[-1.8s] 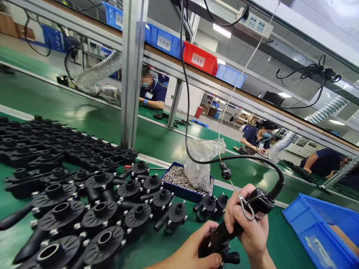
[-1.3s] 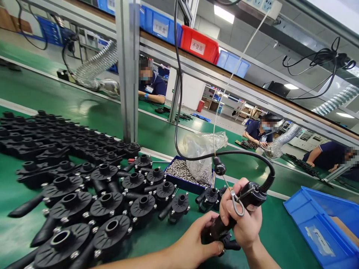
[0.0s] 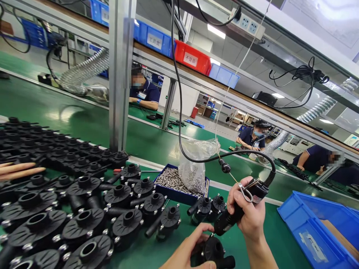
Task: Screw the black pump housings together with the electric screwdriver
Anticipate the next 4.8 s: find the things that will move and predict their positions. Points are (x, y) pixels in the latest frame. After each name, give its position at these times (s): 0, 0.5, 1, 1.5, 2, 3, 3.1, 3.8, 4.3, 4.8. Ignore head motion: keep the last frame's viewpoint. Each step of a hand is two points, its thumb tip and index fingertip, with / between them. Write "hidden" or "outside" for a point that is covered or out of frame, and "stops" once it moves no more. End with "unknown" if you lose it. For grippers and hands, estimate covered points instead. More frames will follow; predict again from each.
black electric screwdriver: (240, 207) (235, 209) (237, 210) (237, 212) (244, 217) (237, 220) (236, 216) (235, 218) (284, 219) (289, 216)
black pump housing: (212, 254) (211, 255) (212, 255) (211, 253) (203, 236) (206, 237) (205, 236) (204, 239) (207, 251) (204, 253)
left hand: outside/(215, 232) outside/(213, 231) outside/(212, 234) outside/(212, 233) (210, 243)/(208, 220) (211, 242)/(208, 224) (212, 242)/(208, 224) (211, 245)/(208, 224) (209, 260)/(205, 227) (200, 255)/(208, 234)
right hand: (236, 191)/(241, 189) (228, 194)/(234, 193) (234, 199)/(236, 196) (233, 196)/(238, 194) (239, 203)/(242, 197) (222, 209)/(230, 208) (226, 207)/(231, 204) (228, 203)/(230, 202) (298, 196)/(296, 193) (307, 197)/(306, 194)

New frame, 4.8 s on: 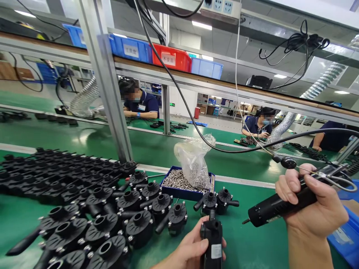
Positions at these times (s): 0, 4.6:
black electric screwdriver: (289, 200) (312, 219)
right hand: (306, 178)/(306, 175) (315, 194)/(314, 189)

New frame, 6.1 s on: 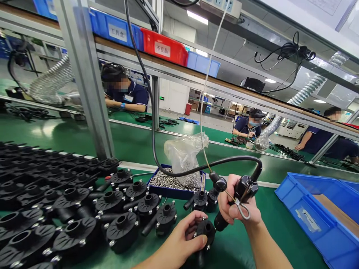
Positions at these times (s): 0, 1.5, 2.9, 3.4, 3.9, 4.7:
black electric screwdriver: (236, 202) (229, 214) (219, 220) (219, 220) (217, 223) (229, 209)
black pump housing: (203, 238) (203, 250) hidden (204, 251) (204, 248) (205, 242)
left hand: (210, 240)/(209, 223) outside/(212, 229) unknown
right hand: (231, 217)/(233, 199) (227, 196)/(233, 192) (211, 216)/(219, 206) (205, 219)/(213, 211) (203, 218)/(210, 212) (224, 192)/(231, 189)

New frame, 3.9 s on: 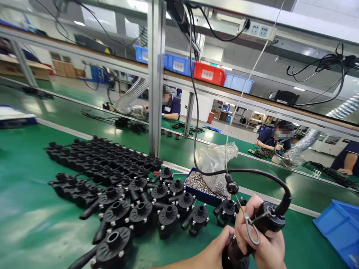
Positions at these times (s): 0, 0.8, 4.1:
black electric screwdriver: (255, 232) (266, 221) (285, 221)
left hand: outside/(247, 238) (241, 246)/(243, 236) unknown
right hand: (244, 223)/(246, 221) (262, 203)/(266, 202) (277, 218)/(270, 207)

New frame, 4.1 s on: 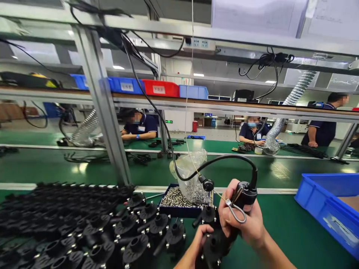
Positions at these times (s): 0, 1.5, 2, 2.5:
black electric screwdriver: (236, 213) hidden hidden (252, 209)

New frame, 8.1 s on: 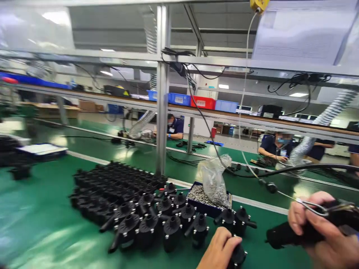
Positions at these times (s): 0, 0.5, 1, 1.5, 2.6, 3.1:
black electric screwdriver: (314, 228) (260, 210) (253, 206) (246, 205) (250, 218) (248, 217)
black pump housing: (236, 256) (234, 257) (235, 260) (237, 267) (230, 250) (231, 249)
left hand: (240, 259)/(242, 246) (233, 258)/(237, 242) outside/(237, 243) outside/(237, 243) (235, 252)/(235, 233) (234, 248)/(237, 240)
right hand: (307, 208)/(314, 207) (252, 202)/(257, 202) (246, 195)/(251, 196) (238, 194)/(244, 196) (247, 207)/(249, 204) (238, 206)/(242, 205)

